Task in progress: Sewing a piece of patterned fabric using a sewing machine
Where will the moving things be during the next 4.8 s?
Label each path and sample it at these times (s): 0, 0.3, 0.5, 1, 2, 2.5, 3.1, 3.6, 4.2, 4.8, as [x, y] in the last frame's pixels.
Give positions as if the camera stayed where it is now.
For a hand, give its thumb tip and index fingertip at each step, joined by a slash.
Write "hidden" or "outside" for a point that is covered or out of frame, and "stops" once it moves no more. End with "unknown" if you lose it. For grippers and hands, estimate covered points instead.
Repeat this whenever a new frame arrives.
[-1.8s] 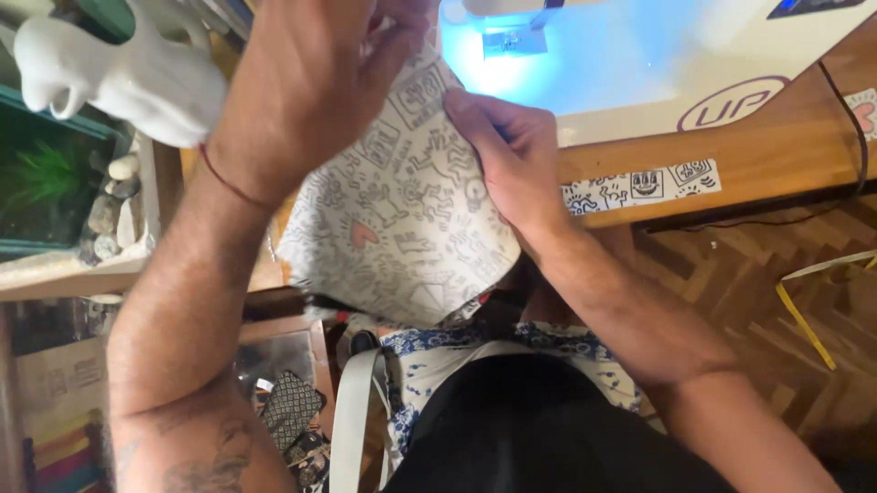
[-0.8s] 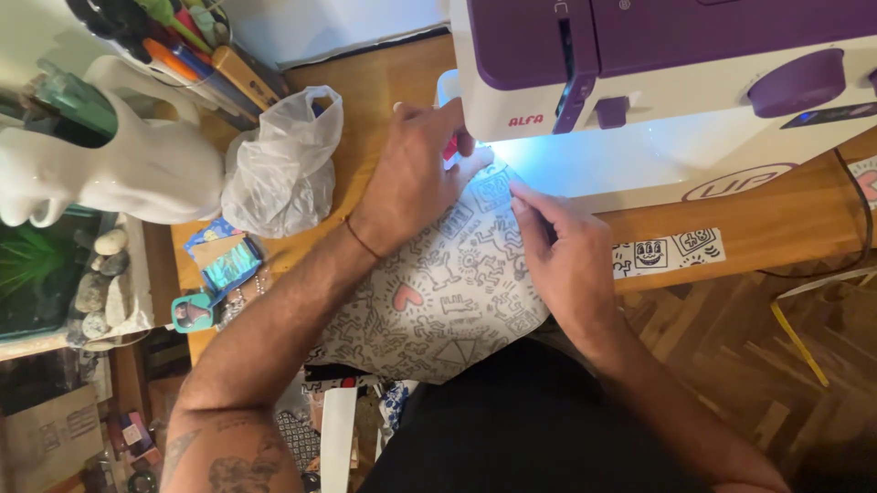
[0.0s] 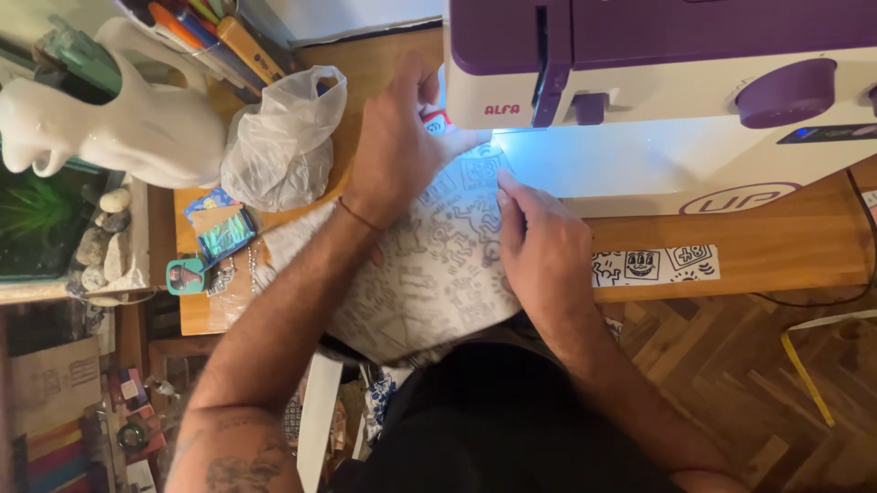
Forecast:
white doodle-patterned fabric piece with red lining: [418, 260] [410, 228] [401, 228] [401, 225] [388, 215] [389, 213] [391, 216] [376, 221] [378, 210] [383, 209]
left hand: [491, 135]/[427, 104] [466, 81]/[455, 79] [458, 88]/[443, 87] [447, 77]/[436, 83] [464, 56]/[464, 52] [458, 62]/[462, 55] [388, 86]/outside [481, 173]/[496, 155] stops
right hand: [506, 198]/[501, 173] [495, 193]/[498, 163] [496, 193]/[498, 163] [496, 191]/[498, 160] [485, 187]/[488, 173] [486, 188]/[489, 171] [490, 193]/[494, 163] [492, 211]/[496, 160] [482, 218]/[495, 161] [505, 232]/[510, 207]

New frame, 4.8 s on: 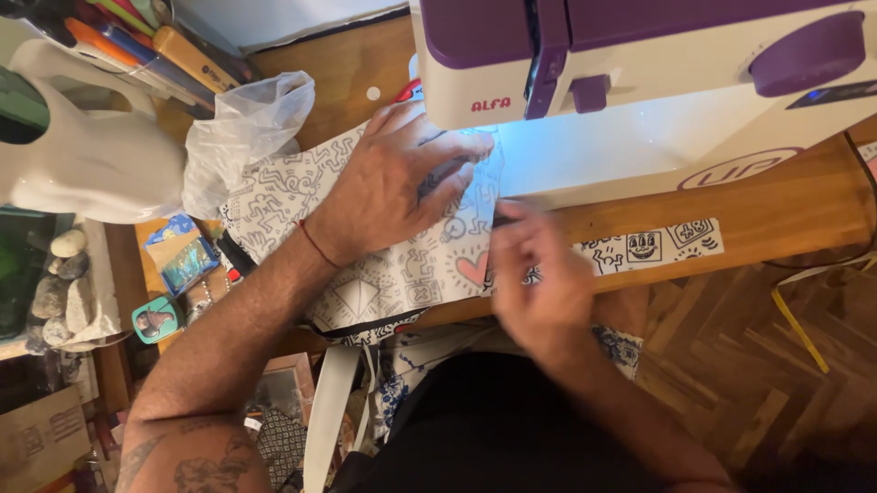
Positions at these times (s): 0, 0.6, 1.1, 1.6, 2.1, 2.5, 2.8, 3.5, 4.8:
left hand: [469, 172]/[487, 149] [463, 153]/[491, 133] [486, 163]/[473, 159] [504, 192]/[465, 193] [481, 206]/[479, 195] [474, 182]/[463, 183] [473, 185]/[460, 190] [460, 186]/[454, 184] [468, 182]/[458, 190]
right hand: [503, 237]/[505, 208] [458, 232]/[456, 205] [451, 236]/[459, 224] [464, 237]/[482, 235] [502, 222]/[494, 219] [526, 200]/[505, 181] [522, 187]/[503, 191] [479, 218]/[482, 249] [510, 213]/[513, 228]

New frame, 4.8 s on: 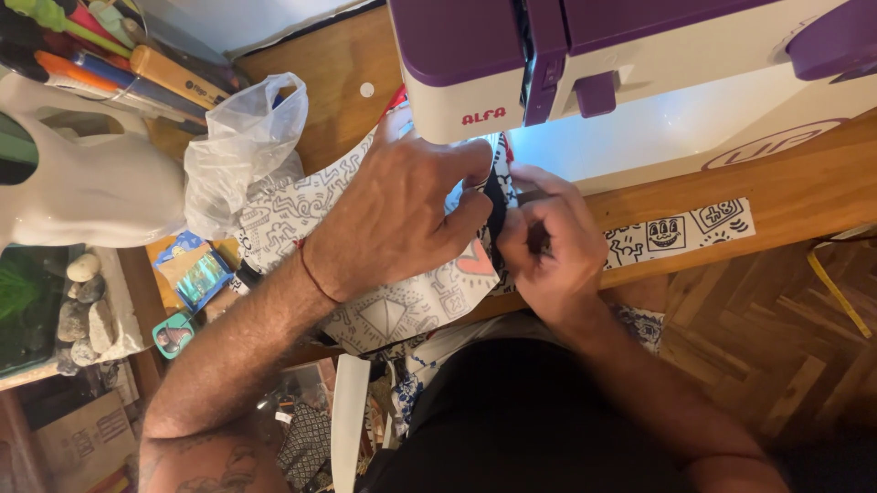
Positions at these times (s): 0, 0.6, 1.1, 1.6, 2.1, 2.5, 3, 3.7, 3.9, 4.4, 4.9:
white doodle-patterned fabric piece with red lining: [377, 240] [384, 240] [386, 241] [380, 238] [382, 238] [381, 234] [388, 244] [384, 242] [380, 240] [386, 237] [406, 236]
left hand: [470, 188]/[460, 197] [481, 186]/[466, 199] [483, 187]/[463, 201] [480, 188]/[474, 190] [470, 191]/[462, 203] [476, 183]/[465, 189] [484, 172]/[459, 204] [491, 186]/[481, 184] [493, 190]/[496, 171] [506, 199]/[493, 202] [517, 182]/[522, 171]
right hand: [519, 211]/[524, 227] [530, 204]/[532, 231] [523, 207]/[529, 235] [507, 208]/[513, 238] [500, 213]/[506, 239] [503, 215]/[508, 243] [521, 207]/[526, 235] [516, 211]/[520, 221] [518, 211]/[515, 226] [507, 220]/[512, 236] [518, 229]/[509, 234]

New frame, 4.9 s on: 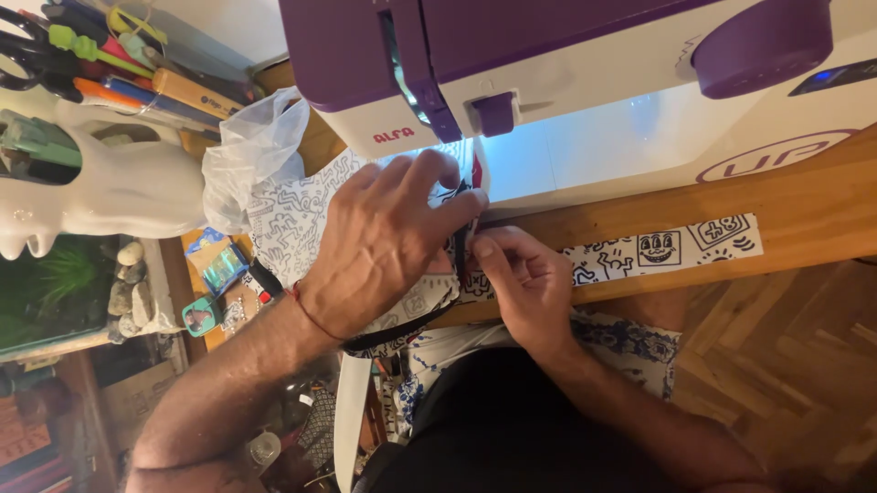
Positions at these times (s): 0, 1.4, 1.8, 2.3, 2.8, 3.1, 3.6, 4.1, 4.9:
left hand: [470, 201]/[471, 191] [478, 198]/[464, 183] [455, 192]/[453, 191] [455, 208]/[458, 180] [456, 226]/[454, 240] [458, 222]/[457, 231] [474, 225]/[472, 180] [445, 262]/[464, 195] [432, 238]/[440, 208]
right hand: [480, 246]/[473, 249] [484, 220]/[476, 223] [489, 218]/[483, 240] [489, 217]/[484, 243] [489, 220]/[493, 246] [493, 218]/[492, 242] [491, 220]/[492, 242] [487, 223]/[486, 244] [490, 225]/[489, 252]

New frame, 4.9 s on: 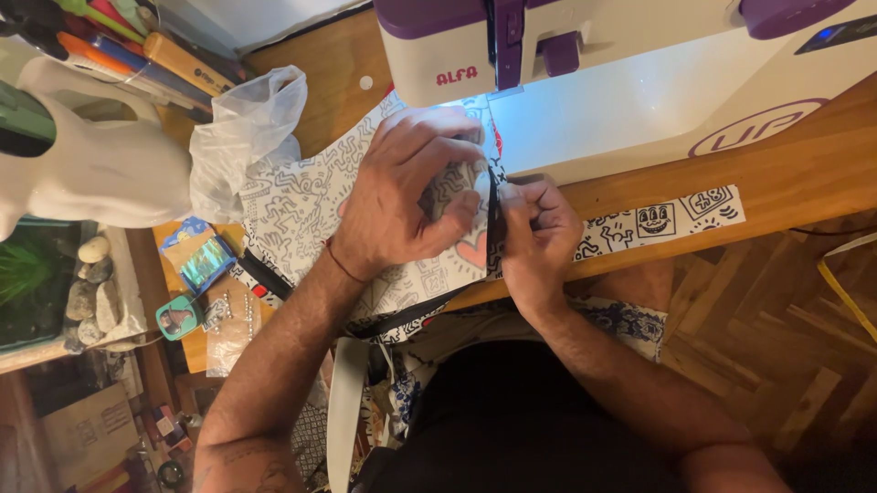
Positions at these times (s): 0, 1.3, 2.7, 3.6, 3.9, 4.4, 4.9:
left hand: [473, 191]/[477, 164] [454, 196]/[478, 156] [462, 228]/[493, 166] [452, 226]/[485, 165] [452, 226]/[487, 164] [455, 221]/[490, 162] [455, 229]/[491, 165]
right hand: [511, 191]/[509, 219] [518, 162]/[498, 204] [574, 104]/[578, 127] [706, 118]/[726, 61] [620, 101]/[608, 47] [612, 104]/[580, 69] [644, 101]/[577, 69]

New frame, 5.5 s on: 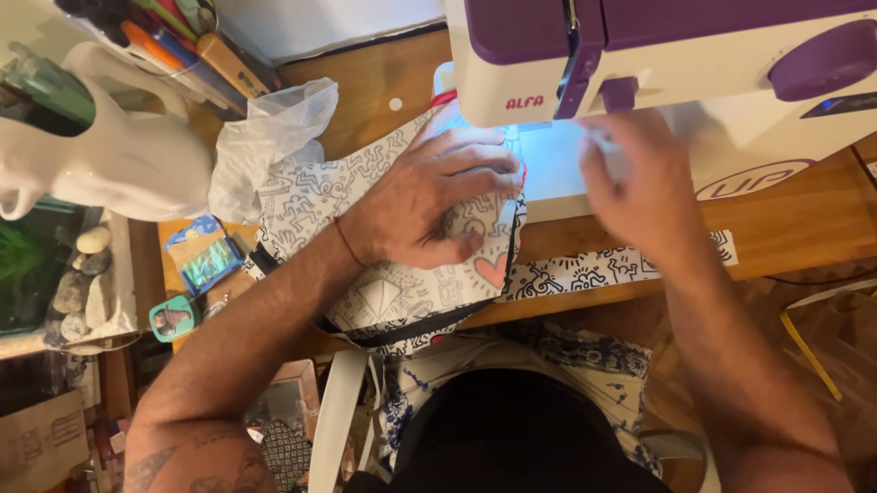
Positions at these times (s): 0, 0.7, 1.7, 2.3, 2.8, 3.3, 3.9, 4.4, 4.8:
thin white sewing thread: hidden [527, 120] [536, 223] [540, 244] [568, 363] [595, 452] [710, 401] [661, 381] [653, 436]
left hand: [483, 244]/[516, 193] [488, 231]/[505, 203] [535, 239]/[505, 266] [566, 291]/[532, 305] [567, 454]/[551, 474] outside [600, 484]/outside [657, 444]/[686, 418] [658, 459]/[651, 464]
right hand: [586, 145]/[579, 122] [527, 123]/[526, 122] [570, 192]/[539, 193] [547, 238]/[526, 246] [582, 471]/[557, 432] [604, 458]/[601, 459] [721, 352]/[723, 326] [683, 411]/[683, 392] outside/[722, 380]

